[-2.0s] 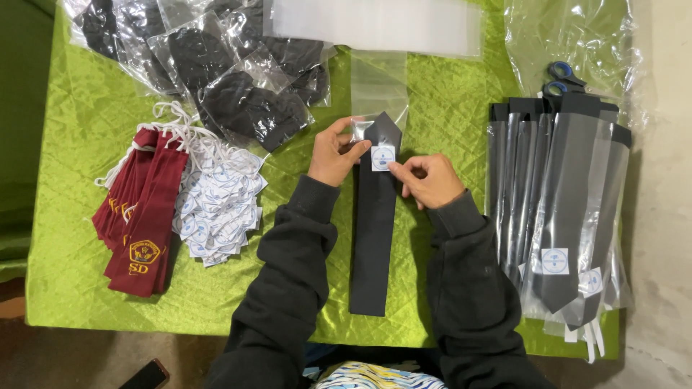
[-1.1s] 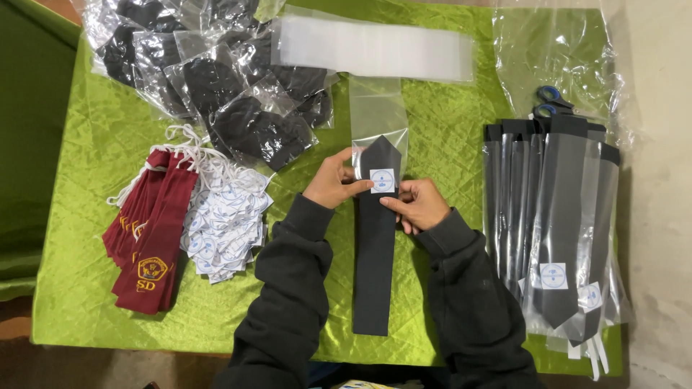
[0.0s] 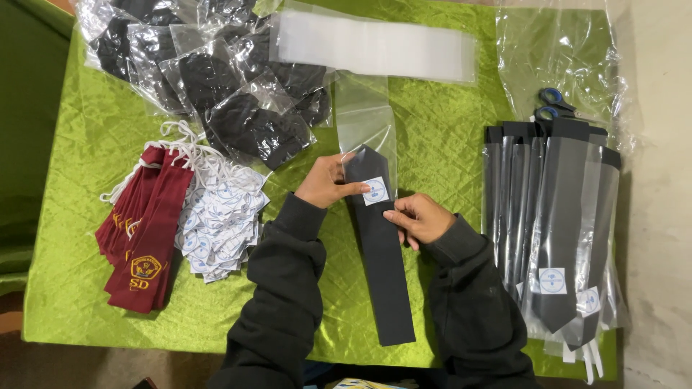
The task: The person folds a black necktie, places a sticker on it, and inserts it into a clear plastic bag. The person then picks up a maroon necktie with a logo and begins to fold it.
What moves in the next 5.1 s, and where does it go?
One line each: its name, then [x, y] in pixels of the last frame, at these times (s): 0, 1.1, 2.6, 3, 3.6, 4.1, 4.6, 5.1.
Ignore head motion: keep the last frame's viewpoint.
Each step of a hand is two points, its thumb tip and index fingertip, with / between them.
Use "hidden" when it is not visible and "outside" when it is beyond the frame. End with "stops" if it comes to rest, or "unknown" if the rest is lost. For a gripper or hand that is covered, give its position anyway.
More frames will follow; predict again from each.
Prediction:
black necktie: [382, 246] [383, 239] [406, 241] [405, 240] [410, 292] [409, 292] [408, 287] [406, 277]
clear plastic sleeve bag: [365, 128] [367, 137] [384, 153] [382, 154] [382, 195] [382, 205] [382, 209] [385, 218]
white sticker with blue logo: [374, 191] [378, 182] [395, 179] [399, 183] [397, 227] [391, 226] [389, 221] [386, 212]
left hand: [372, 186]/[370, 159] [379, 193]/[375, 157] [408, 202]/[404, 182] [408, 198]/[401, 181] [408, 248]/[394, 217] [403, 259]/[384, 225] [404, 263]/[384, 229] [403, 272]/[371, 242]
right hand: [387, 213]/[396, 231] [390, 230]/[402, 239] [418, 239]/[419, 255] [418, 275]/[439, 283] [431, 328]/[416, 317] [438, 339]/[450, 345] [441, 348]/[442, 345] [440, 353]/[447, 314]

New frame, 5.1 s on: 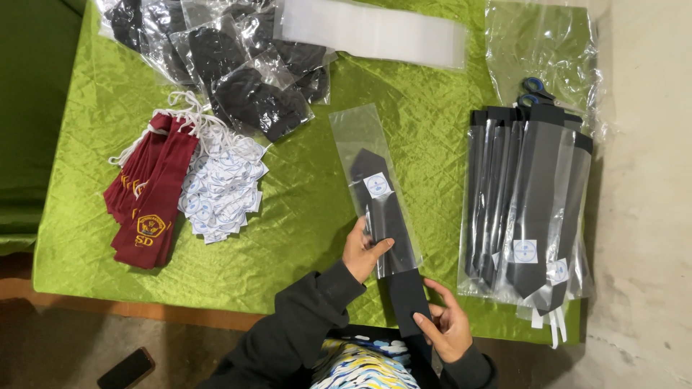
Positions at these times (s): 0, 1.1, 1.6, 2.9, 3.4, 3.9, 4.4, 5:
black necktie: [391, 245] [384, 223] [382, 215] [383, 213] [384, 228] [409, 321] [348, 303] [480, 250]
clear plastic sleeve bag: [375, 191] [376, 192] [375, 191] [380, 206] [381, 218] [404, 304] [362, 292] [479, 258]
white sticker with blue logo: [376, 185] [370, 164] [368, 157] [372, 157] [368, 164] [395, 242] [440, 272] [483, 300]
left hand: [390, 240]/[361, 215] [390, 237]/[364, 209] [388, 238]/[359, 215] [395, 254]/[377, 225] [392, 262]/[362, 228] [357, 315]/[377, 285] [360, 314]/[357, 289] [325, 251]/[323, 219]
right hand: [419, 312]/[427, 279] [405, 305]/[421, 269] [407, 298]/[432, 262] [407, 293]/[429, 257] [432, 304]/[438, 277] [410, 323]/[403, 296] [378, 348]/[380, 320] [496, 264]/[501, 252]

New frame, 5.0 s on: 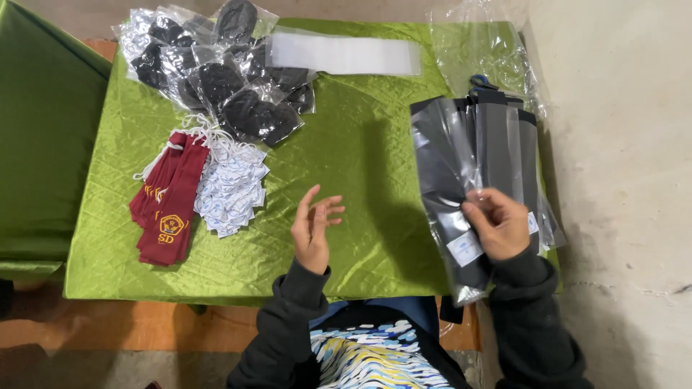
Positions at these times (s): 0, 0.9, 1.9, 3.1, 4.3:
black necktie: [449, 194] [495, 170] [492, 166] stops
clear plastic sleeve bag: [450, 202] [495, 176] stops
white sticker with blue logo: [465, 249] [493, 204] [487, 203] stops
maroon necktie with logo: [182, 199] [182, 199] [182, 199] [132, 157] [379, 220]
maroon necktie with logo: hidden hidden hidden [134, 161] [378, 226]
left hand: [322, 210]/[318, 189] [337, 234]/[339, 225] [269, 232]/[270, 221] [127, 167]/[120, 151] [367, 232]/[355, 204]
right hand: [465, 206]/[467, 195] [517, 175]/[534, 156] [383, 258]/[383, 245] [382, 255]/[381, 245] [376, 195]/[371, 191]

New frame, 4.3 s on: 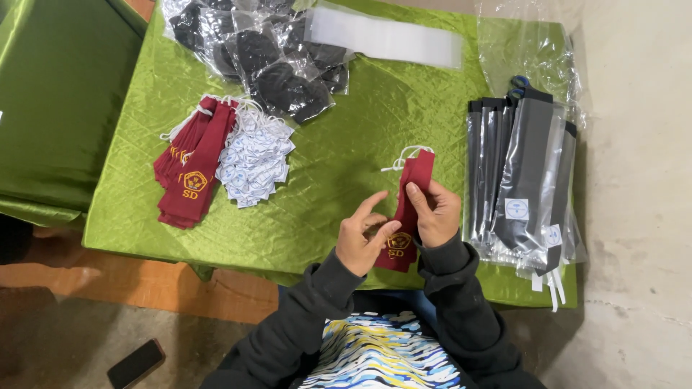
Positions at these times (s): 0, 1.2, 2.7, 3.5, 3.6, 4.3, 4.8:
maroon necktie with logo: [409, 211] [432, 217] [378, 183] [379, 185] [379, 186] [374, 187] [374, 187]
maroon necktie with logo: [405, 216] [205, 148] [207, 168] stops
left hand: [393, 222]/[384, 192] [211, 126]/[199, 112] [374, 194]/[360, 165] [376, 195]/[380, 183] stops
right hand: [408, 185]/[404, 180] [448, 186]/[435, 178] [379, 209]/[381, 204] stops

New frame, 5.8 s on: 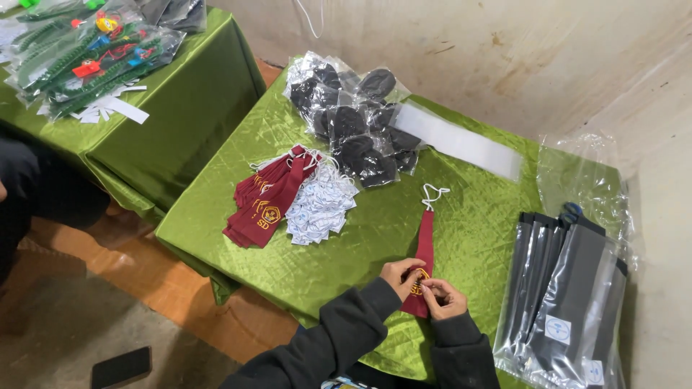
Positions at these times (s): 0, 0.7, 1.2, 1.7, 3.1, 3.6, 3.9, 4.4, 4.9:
left hand: [419, 271]/[425, 264] [414, 276]/[421, 268] [416, 259]/[414, 236] [433, 252]/[430, 233] [422, 288]/[423, 287] [398, 296]/[396, 271] [398, 297]/[395, 271] [405, 231]/[408, 219] [422, 237]/[434, 227]
right hand: [423, 287]/[423, 282] [420, 289]/[419, 285] [419, 288]/[417, 284] [438, 278]/[443, 269] [473, 202]/[468, 196] [458, 215]/[461, 203] [442, 236]/[442, 229] [442, 236]/[439, 233] [430, 240]/[431, 237]

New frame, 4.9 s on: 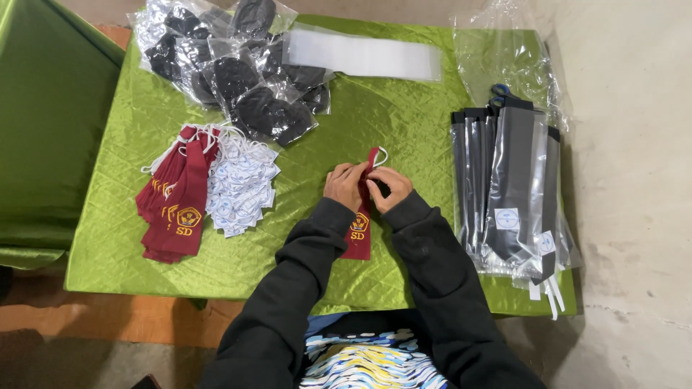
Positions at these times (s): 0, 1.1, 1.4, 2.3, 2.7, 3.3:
maroon necktie with logo: [361, 205] [359, 204] [359, 205] [355, 189] [356, 178] [374, 170]
left hand: [360, 178]/[367, 163] [361, 182]/[358, 168] [364, 184]/[363, 169] [344, 170]/[345, 163] [324, 163]/[324, 159] [311, 168]/[296, 154]
right hand: [366, 180]/[366, 176] [371, 174]/[375, 168] [370, 169]/[376, 159] [357, 190]/[369, 160] [388, 183]/[388, 178] [428, 177]/[423, 164]

